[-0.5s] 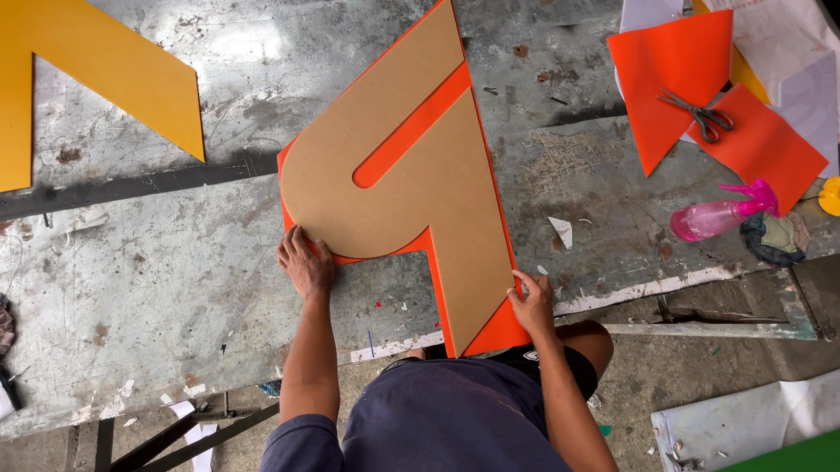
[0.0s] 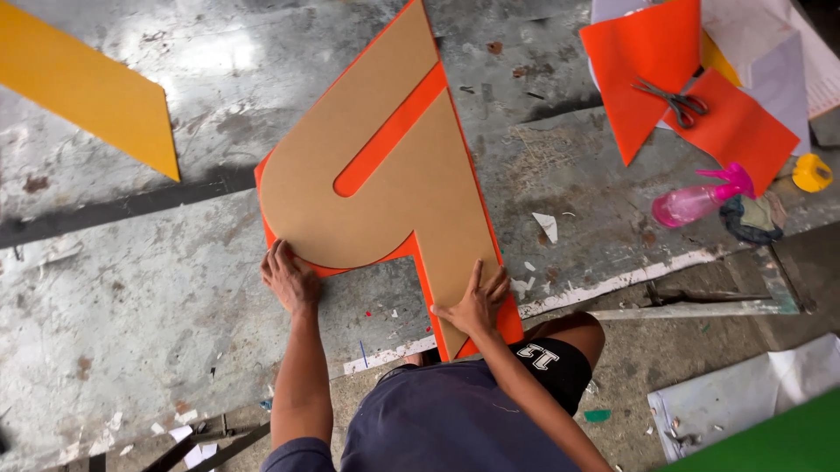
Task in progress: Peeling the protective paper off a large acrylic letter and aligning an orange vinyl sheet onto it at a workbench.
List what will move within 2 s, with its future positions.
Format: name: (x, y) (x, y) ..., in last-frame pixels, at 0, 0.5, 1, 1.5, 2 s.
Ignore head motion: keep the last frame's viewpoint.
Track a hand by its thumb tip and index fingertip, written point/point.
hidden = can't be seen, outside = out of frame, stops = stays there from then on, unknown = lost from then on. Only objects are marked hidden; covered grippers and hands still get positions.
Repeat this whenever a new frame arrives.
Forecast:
large acrylic letter with brown paper backing: (390, 199) (395, 200) (422, 189) (479, 173) (475, 174)
large orange vinyl sheet: (370, 160) (370, 160) (370, 160) (353, 170) (349, 176)
left hand: (294, 258)/(285, 239) (300, 259)/(282, 236) (317, 250)/(288, 234) (338, 239)/(308, 225) (400, 285)/(404, 291)
right hand: (429, 313)/(482, 261) (437, 310)/(488, 253) (526, 254)/(531, 262) (593, 245)/(594, 254) (596, 237)/(598, 247)

